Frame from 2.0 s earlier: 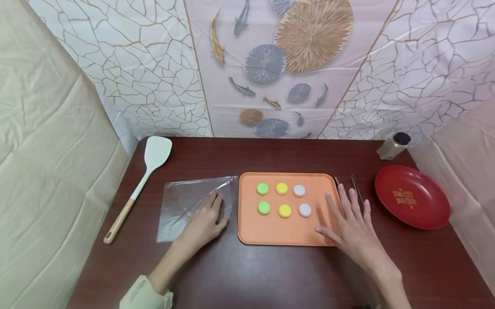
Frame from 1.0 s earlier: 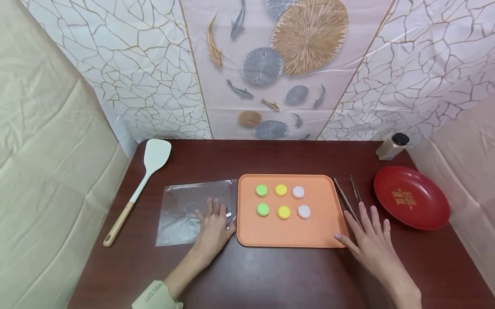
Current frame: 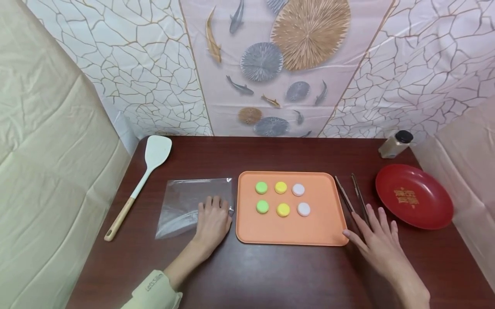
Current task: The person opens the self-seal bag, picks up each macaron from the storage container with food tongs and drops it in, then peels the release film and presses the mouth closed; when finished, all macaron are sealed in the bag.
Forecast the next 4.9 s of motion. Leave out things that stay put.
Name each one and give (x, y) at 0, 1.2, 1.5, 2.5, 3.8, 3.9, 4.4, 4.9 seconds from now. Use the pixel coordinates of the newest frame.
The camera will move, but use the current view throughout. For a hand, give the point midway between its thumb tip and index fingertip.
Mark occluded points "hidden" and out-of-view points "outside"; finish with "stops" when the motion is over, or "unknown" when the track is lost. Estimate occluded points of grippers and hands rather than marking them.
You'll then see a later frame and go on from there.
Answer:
metal food tongs: (354, 201) (354, 201) (354, 201) (354, 201) (359, 203) (359, 203) (366, 205) (361, 202)
left hand: (230, 210) (232, 210) (233, 204) (229, 204) (223, 208) stops
right hand: (351, 221) (362, 221) (361, 224) (359, 224) (370, 223) (372, 223) (378, 223) (371, 220)

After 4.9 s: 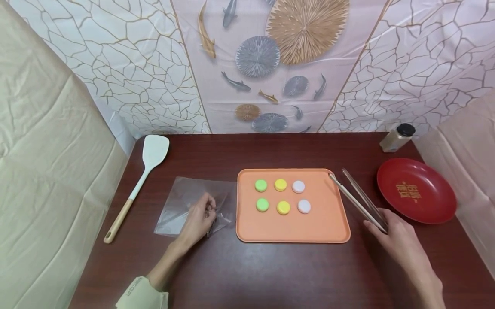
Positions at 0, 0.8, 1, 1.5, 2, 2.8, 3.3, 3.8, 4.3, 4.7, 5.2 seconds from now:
clear plastic self-seal bag: (195, 206) (192, 209) (191, 211) (192, 211) (194, 207) (198, 205) (197, 205) (195, 208) (187, 214) (190, 209) (186, 210)
metal food tongs: (362, 202) (343, 205) (340, 206) (332, 204) (331, 203) (321, 208) (277, 220) (268, 217) (256, 217) (256, 217) (241, 215)
pale pink macaron: (299, 186) (299, 186) (299, 186) (299, 186) (299, 186) (280, 186) (233, 211) (230, 209) (218, 211) (219, 213) hidden
left hand: (219, 208) (227, 213) (229, 214) (230, 215) (220, 206) (221, 201) (222, 202) (221, 205) (217, 209) (215, 208) (220, 209)
right hand: (372, 217) (359, 219) (356, 218) (350, 215) (348, 214) (337, 217) (295, 226) (287, 221) (274, 218) (275, 219) (263, 218)

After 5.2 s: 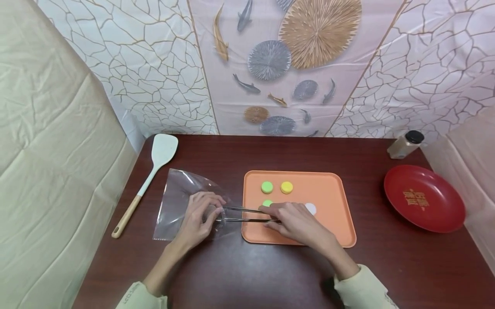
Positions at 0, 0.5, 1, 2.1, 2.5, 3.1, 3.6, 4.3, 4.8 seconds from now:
clear plastic self-seal bag: (194, 209) (195, 211) (198, 210) (198, 212) (199, 210) (200, 210) (203, 208) stops
metal food tongs: (247, 215) (243, 217) (237, 218) (219, 210) (216, 209) (234, 217) (308, 224) (351, 223) (345, 220)
left hand: (227, 209) (230, 207) (230, 208) (226, 201) (219, 203) (218, 206) (218, 205) (221, 213) (220, 212)
right hand: (270, 219) (265, 219) (256, 217) (231, 213) (233, 209) (257, 215) (324, 228) (368, 230) (363, 226)

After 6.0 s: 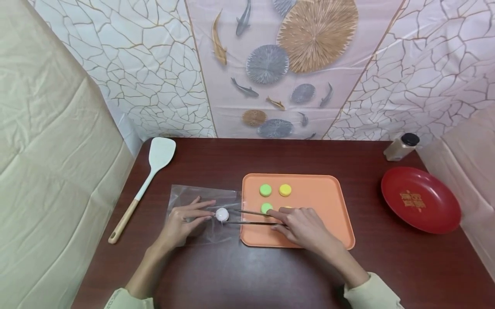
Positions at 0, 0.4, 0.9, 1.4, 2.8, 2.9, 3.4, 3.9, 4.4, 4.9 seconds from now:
metal food tongs: (258, 219) (240, 217) (223, 214) (220, 212) (331, 226) (335, 227) (331, 227) (328, 228) (309, 228) (269, 223)
pale pink macaron: (222, 215) (206, 210) (188, 204) (183, 202) stops
yellow macaron: (288, 212) (288, 212) (288, 212) (288, 212) (288, 212) (288, 212) (288, 212) (287, 213) (266, 218) (230, 218)
right hand: (275, 221) (255, 220) (238, 215) (230, 212) (348, 233) (351, 234) (346, 235) (342, 235) (324, 234) (287, 227)

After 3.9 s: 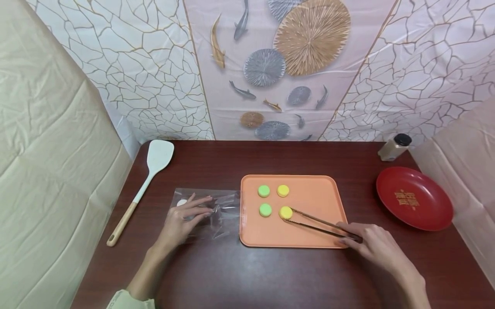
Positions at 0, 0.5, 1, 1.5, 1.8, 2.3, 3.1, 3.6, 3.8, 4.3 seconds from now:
metal food tongs: (326, 227) (307, 227) (267, 223) (239, 219) (228, 219) (226, 219) (266, 216) (306, 202) (315, 201) (316, 203)
yellow macaron: (285, 212) (265, 217) (229, 218) (204, 220) (198, 220) (190, 219) stops
right hand: (339, 233) (321, 232) (285, 226) (256, 221) (247, 219) (245, 218) (283, 219) (321, 209) (330, 209) (330, 211)

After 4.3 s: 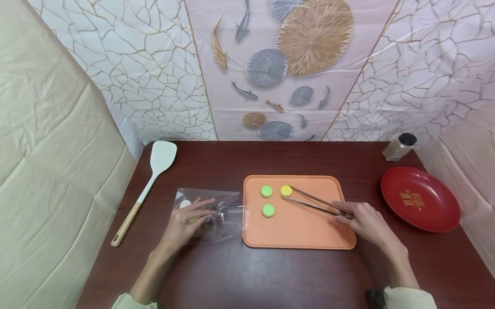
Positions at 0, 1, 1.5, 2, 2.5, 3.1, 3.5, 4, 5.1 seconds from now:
metal food tongs: (319, 203) (295, 216) (255, 216) (238, 210) (234, 212) (269, 218) (293, 220) (305, 221) (290, 220)
yellow macaron: (286, 191) (257, 207) (221, 213) (207, 203) (204, 206) stops
green macaron: (268, 210) (268, 210) (268, 210) (268, 210) (268, 210) (268, 210) (268, 210) (268, 210) (251, 211)
right hand: (333, 212) (309, 218) (271, 218) (253, 212) (248, 213) (285, 223) (309, 226) (320, 228) (304, 224)

